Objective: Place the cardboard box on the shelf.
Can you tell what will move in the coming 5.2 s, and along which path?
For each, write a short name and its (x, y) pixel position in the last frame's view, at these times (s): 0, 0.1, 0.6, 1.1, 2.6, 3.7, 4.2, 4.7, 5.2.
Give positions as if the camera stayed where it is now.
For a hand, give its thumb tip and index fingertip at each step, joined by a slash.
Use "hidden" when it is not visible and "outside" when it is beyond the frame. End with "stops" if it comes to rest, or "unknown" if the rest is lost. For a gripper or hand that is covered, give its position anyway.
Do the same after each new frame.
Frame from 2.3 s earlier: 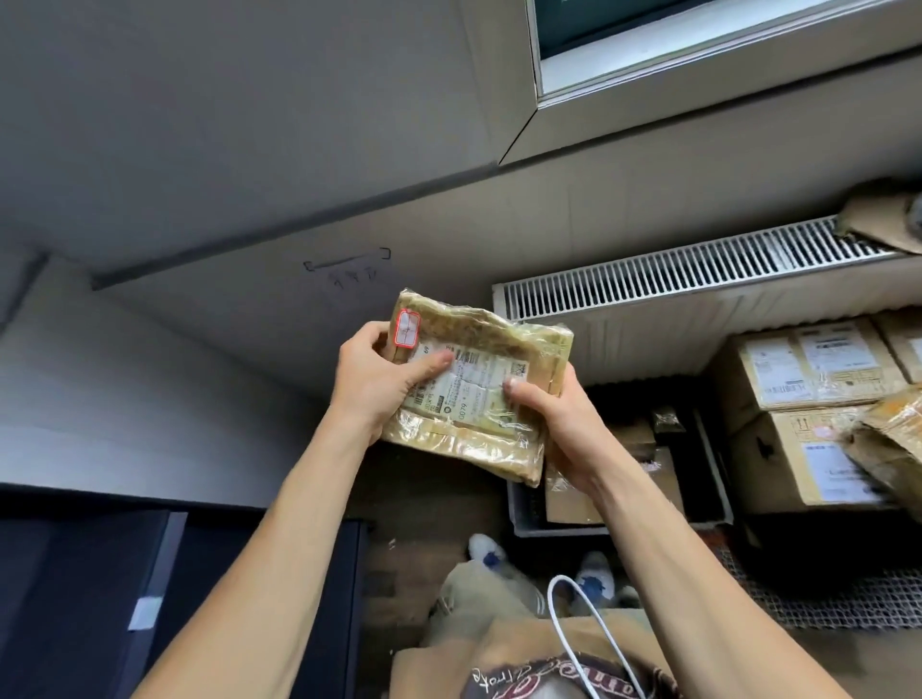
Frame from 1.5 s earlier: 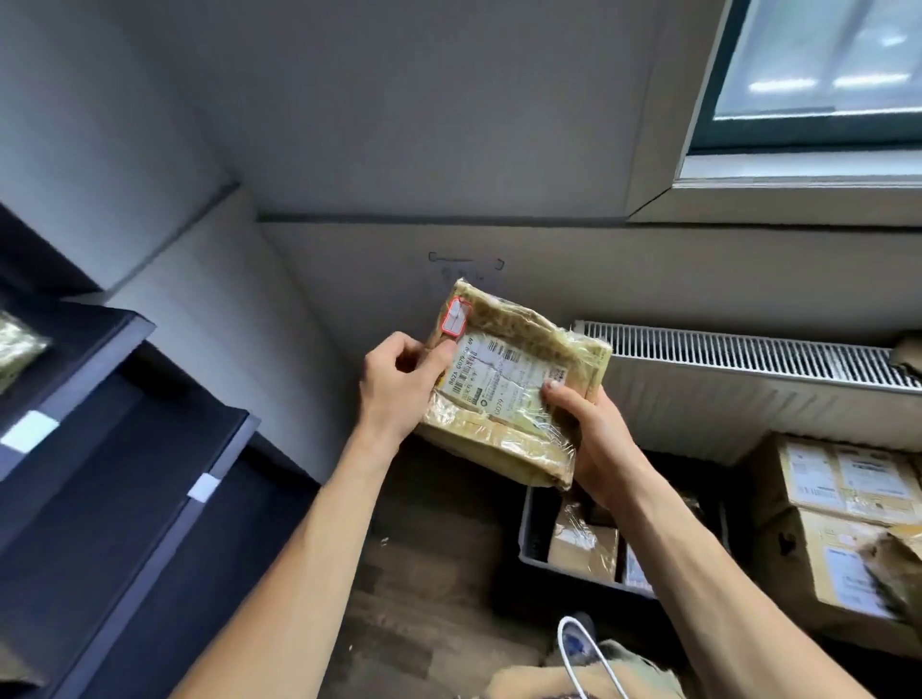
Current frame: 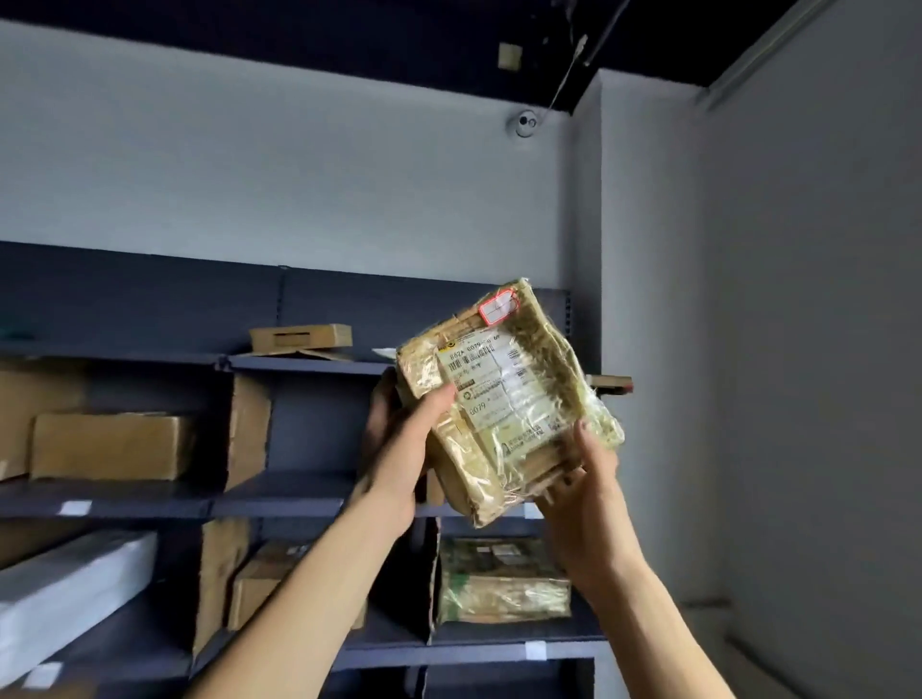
yellowish tape-wrapped cardboard box: (501, 401) (426, 401) outside (56, 562) outside outside (269, 694) stops
left hand: (459, 389)/(432, 366) (381, 387)/(363, 368) outside (21, 569)/(87, 555) outside outside outside outside outside
right hand: (567, 423)/(550, 419) (505, 419)/(505, 406) (45, 511)/(156, 497) (146, 544)/(192, 544) outside outside (286, 691)/(307, 688) outside outside

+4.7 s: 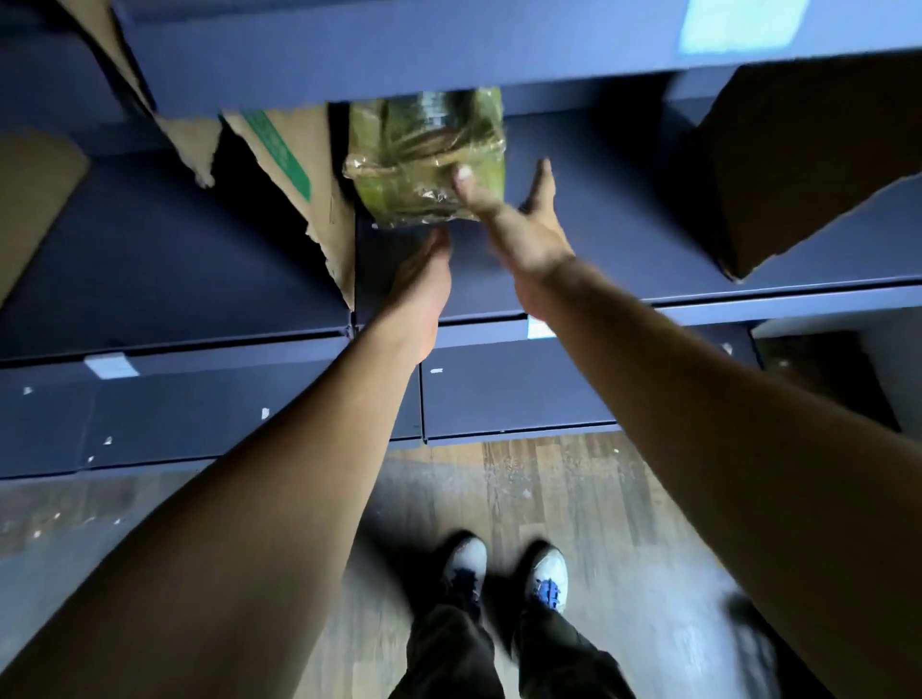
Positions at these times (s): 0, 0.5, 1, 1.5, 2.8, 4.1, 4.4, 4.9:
left hand: (447, 230)/(443, 245) outside outside outside outside outside unknown
right hand: (445, 170)/(537, 159) outside outside outside outside outside unknown

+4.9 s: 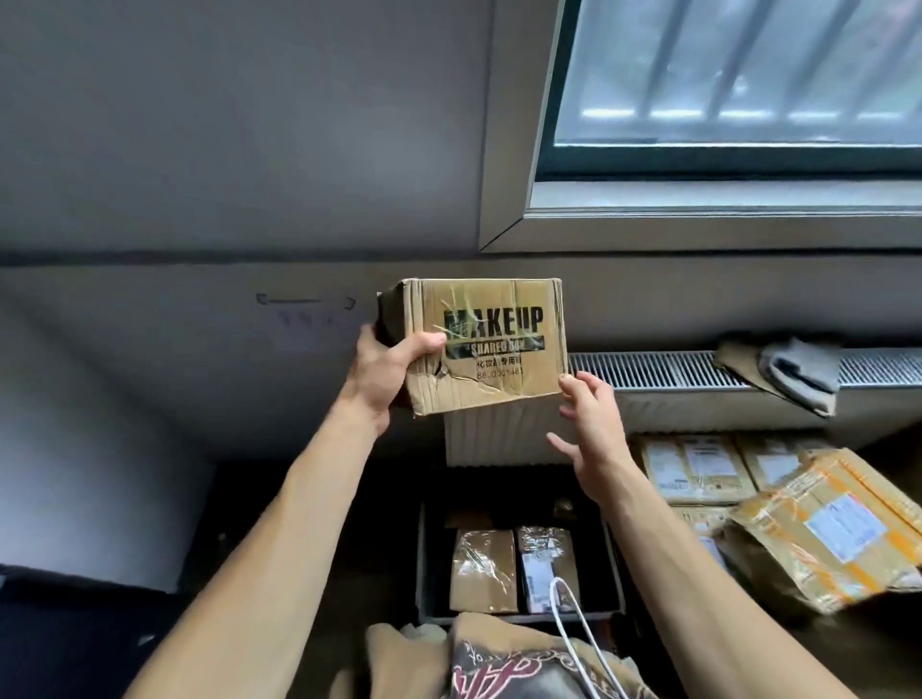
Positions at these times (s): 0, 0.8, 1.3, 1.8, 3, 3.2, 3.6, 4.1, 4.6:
brown cardboard box printed MAKEUP: (475, 343) (486, 366) (482, 353) (395, 313) (443, 384) (418, 346) (316, 203) (80, 62) (60, 182)
left hand: (445, 340)/(428, 327) (460, 446)/(452, 351) (455, 333)/(458, 345) (391, 298)/(393, 315) (408, 309)/(427, 326) (369, 278)/(397, 300) (210, 109)/(279, 142) outside outside
right hand: (558, 377)/(565, 374) (509, 346)/(484, 359) (517, 345)/(499, 325) (491, 335)/(501, 334) (473, 331)/(494, 290) (437, 362)/(451, 302) (347, 214)/(350, 141) (141, 80)/outside (159, 140)/(89, 111)

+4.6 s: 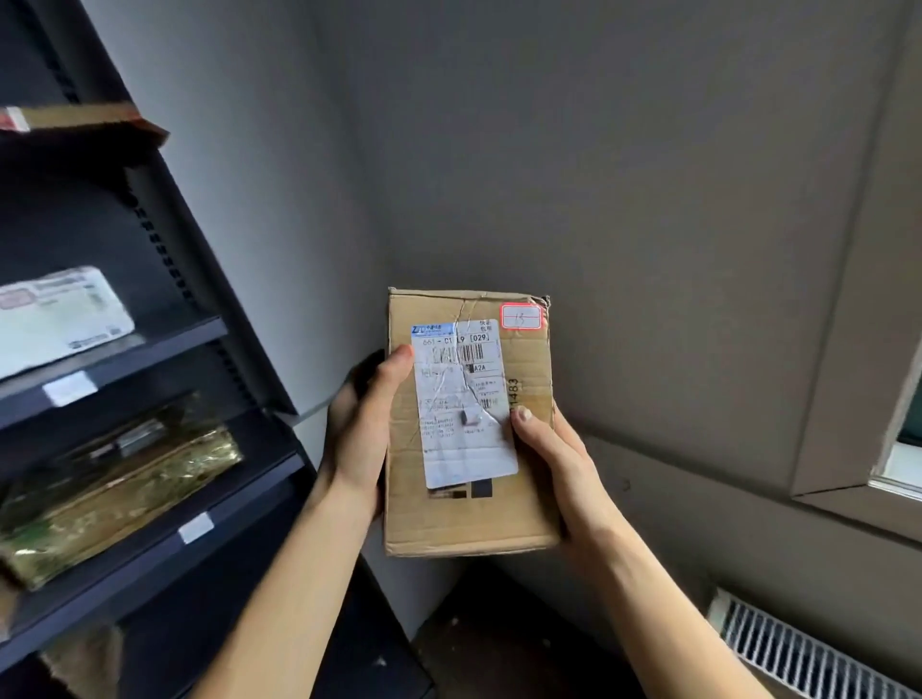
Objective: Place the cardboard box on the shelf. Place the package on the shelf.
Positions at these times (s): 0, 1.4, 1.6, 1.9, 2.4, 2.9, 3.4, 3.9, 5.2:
brown cardboard box printed MAKEUP: (470, 422) outside outside outside outside (194, 681) (205, 582) (209, 562) (209, 562)
left hand: (407, 354)/(426, 350) outside outside outside outside outside (140, 655)/(149, 667) (216, 603)/(223, 611) (350, 594)/(351, 602)
right hand: (511, 418)/(493, 390) outside outside outside (260, 671)/(251, 696) (238, 691)/(243, 697) (220, 594)/(234, 598) (233, 589)/(246, 588) (341, 621)/(357, 615)

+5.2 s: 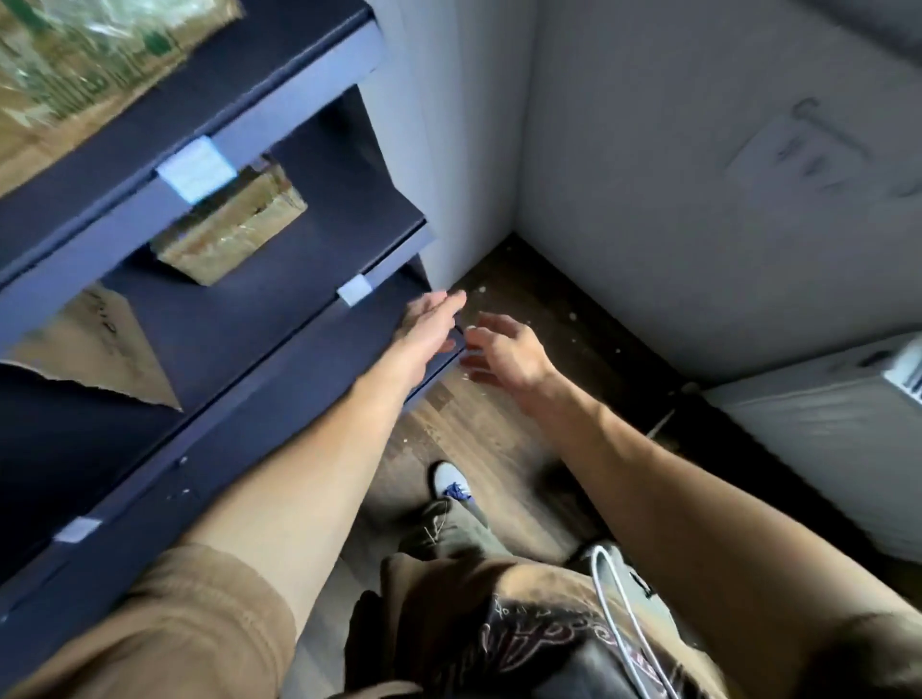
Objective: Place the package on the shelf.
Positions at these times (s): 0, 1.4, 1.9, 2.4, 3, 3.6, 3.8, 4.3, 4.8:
small grey plastic mailer with white label: hidden (736, 555) (736, 555) (715, 548) (719, 537) (895, 508) outside outside outside
left hand: (463, 295)/(459, 302) (782, 480)/(780, 482) (708, 527)/(701, 531) (700, 505)/(698, 508) (698, 502)/(688, 503) (853, 489)/(867, 495) outside outside outside
right hand: (466, 332)/(474, 321) (749, 531)/(737, 535) (722, 571)/(723, 578) (710, 548)/(702, 547) (723, 543)/(717, 543) (911, 533)/outside outside outside outside

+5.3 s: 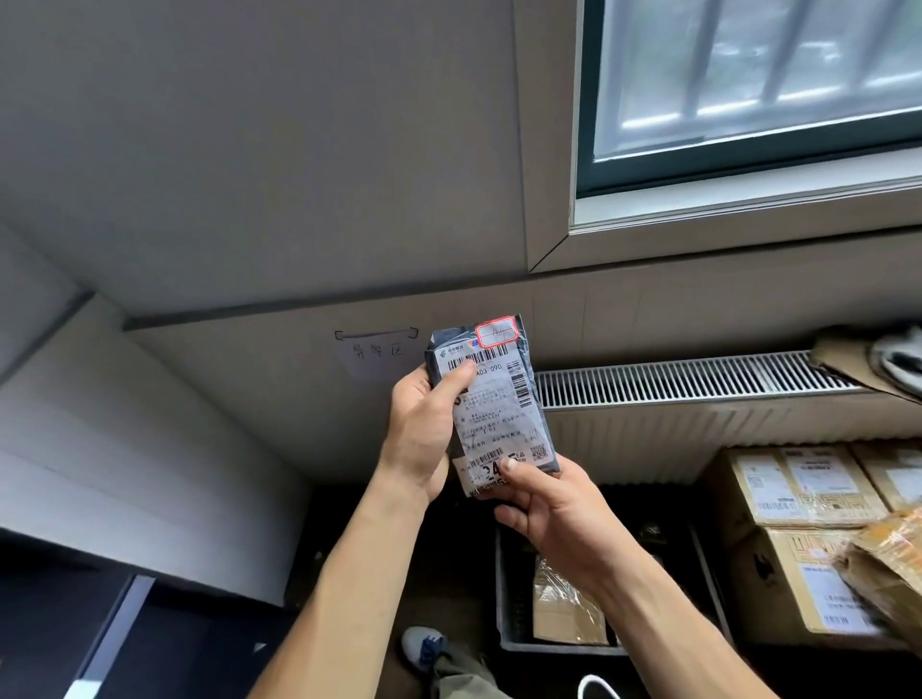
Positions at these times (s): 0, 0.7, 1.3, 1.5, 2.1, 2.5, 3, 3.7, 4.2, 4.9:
small grey plastic mailer with white label: (491, 405) (489, 404) (455, 452) (382, 482) hidden hidden hidden hidden hidden hidden
left hand: (469, 364)/(488, 357) (445, 339)/(483, 347) (372, 403)/(423, 402) (334, 452)/(371, 448) unknown
right hand: (494, 461)/(485, 448) (499, 462)/(485, 448) (480, 524)/(460, 505) (411, 571)/(390, 551) unknown

